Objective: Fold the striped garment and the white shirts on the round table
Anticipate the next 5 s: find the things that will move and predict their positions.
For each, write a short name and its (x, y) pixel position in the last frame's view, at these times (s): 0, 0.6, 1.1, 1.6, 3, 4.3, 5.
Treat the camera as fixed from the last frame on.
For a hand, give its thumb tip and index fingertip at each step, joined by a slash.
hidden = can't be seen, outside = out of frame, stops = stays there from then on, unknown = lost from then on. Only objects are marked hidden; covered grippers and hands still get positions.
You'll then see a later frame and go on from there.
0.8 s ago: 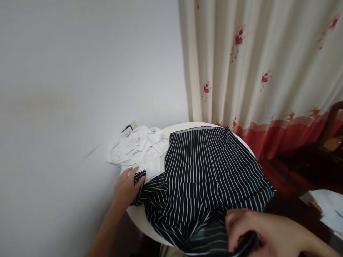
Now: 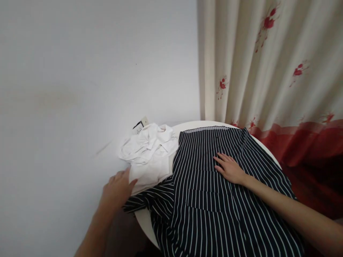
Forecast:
black shirt with white stripes: (217, 194) (216, 184) (215, 179) (218, 177) (220, 180) (221, 187) (221, 187)
left hand: (135, 180)/(133, 173) (180, 133)/(180, 132) (178, 130)/(179, 131) (189, 128)/(189, 125) (219, 133)/(219, 129) (162, 144)/(162, 141) (189, 151)/(186, 143)
right hand: (216, 165)/(214, 157) (248, 131)/(248, 130) (247, 126)/(249, 127) (242, 122)/(244, 121) (220, 131)/(220, 128) (200, 143)/(203, 139) (200, 144)/(203, 139)

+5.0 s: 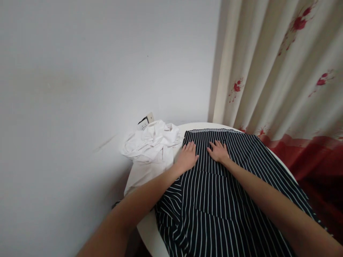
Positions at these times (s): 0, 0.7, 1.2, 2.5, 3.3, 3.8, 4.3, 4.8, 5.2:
black shirt with white stripes: (228, 198) (228, 198) (227, 198) (235, 206) (233, 210) (232, 211) (233, 211) (231, 209) (232, 204)
left hand: (196, 154)/(193, 145) (156, 159)/(157, 156) (127, 220)/(131, 194) (205, 155)/(204, 145) (167, 254)/outside outside (166, 213)/(169, 209) (152, 221)/(160, 215) (168, 238)/(181, 235)
right hand: (208, 148)/(210, 143) (208, 148)/(211, 143) (209, 148)/(208, 144) (203, 165)/(200, 157) (181, 136)/(173, 140) (171, 150)/(178, 153) (175, 139)/(176, 139) (197, 156)/(192, 152) (232, 186)/(234, 189)

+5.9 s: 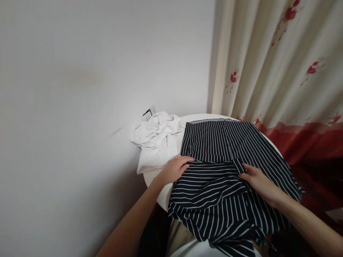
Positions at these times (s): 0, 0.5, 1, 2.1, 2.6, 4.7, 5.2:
black shirt with white stripes: (226, 180) (226, 180) (226, 179) (223, 178) (223, 175) (212, 167) (212, 166)
left hand: (188, 165)/(195, 162) (181, 158)/(187, 156) (174, 201)/(186, 195) (186, 150)/(186, 148) (184, 146)/(188, 143) (242, 192)/(255, 183) (240, 192)/(253, 183)
right hand: (237, 175)/(233, 165) (226, 159)/(225, 151) (227, 171)/(224, 170) (223, 163)/(222, 163) (226, 161)/(223, 154) (289, 177)/(289, 176) unknown

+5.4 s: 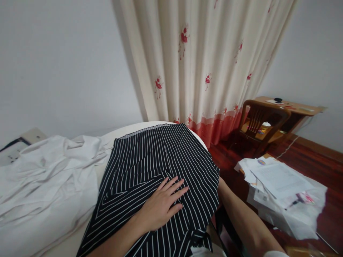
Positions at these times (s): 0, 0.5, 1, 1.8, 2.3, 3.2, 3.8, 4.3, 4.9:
black shirt with white stripes: (158, 184) (158, 183) (158, 183) (159, 184) (162, 186) (161, 183) (168, 183) (168, 185) (166, 186)
left hand: (181, 206)/(189, 189) (182, 206)/(190, 189) (181, 205)/(190, 189) (178, 197)/(184, 184) (183, 189)/(188, 178) (178, 155)/(180, 152) (194, 122)/(198, 122) (187, 118)/(193, 118) (158, 146)/(168, 148)

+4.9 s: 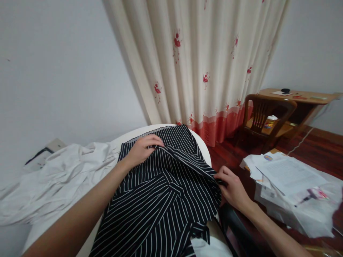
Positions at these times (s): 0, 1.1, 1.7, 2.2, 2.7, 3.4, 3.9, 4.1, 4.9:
black shirt with white stripes: (163, 183) (162, 186) (162, 185) (162, 188) (162, 192) (164, 194) (163, 190) (163, 190) (166, 193)
left hand: (155, 147)/(164, 149) (154, 189)/(165, 192) (150, 185)/(163, 180) (155, 198)/(162, 192) (147, 216)/(164, 207) (135, 245)/(147, 230) (125, 243)/(133, 229) (137, 250)/(146, 230) outside/(186, 256)
right hand: (222, 185)/(213, 182) (194, 158)/(190, 159) (201, 152)/(201, 149) (189, 189)/(187, 184) (207, 192)/(202, 189) (198, 165)/(194, 161) (200, 163)/(197, 157) (196, 175)/(190, 166) (203, 208)/(188, 206)

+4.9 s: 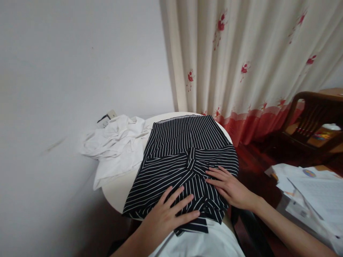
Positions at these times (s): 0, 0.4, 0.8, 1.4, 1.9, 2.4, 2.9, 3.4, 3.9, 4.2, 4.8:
black shirt with white stripes: (188, 166) (187, 165) (186, 163) (186, 161) (186, 161) (186, 160) (186, 161) (188, 161) (187, 159) (187, 151) (186, 141)
left hand: (182, 219)/(198, 215) (182, 213)/(191, 215) (175, 183)/(174, 185) (174, 200)/(182, 191) (175, 188)/(178, 178) (173, 209)/(186, 190) (160, 206)/(180, 199) (136, 204)/(159, 196) (132, 192)/(140, 192) (134, 176)/(134, 178) (145, 142)/(145, 146)
right hand: (219, 188)/(205, 182) (224, 195)/(213, 179) (212, 216)/(218, 192) (223, 202)/(210, 191) (214, 180)/(212, 171) (219, 193)/(214, 178) (229, 197)/(218, 182) (243, 192)/(234, 180) (255, 182)/(246, 179) (248, 161)/(246, 163) (224, 132)/(225, 135)

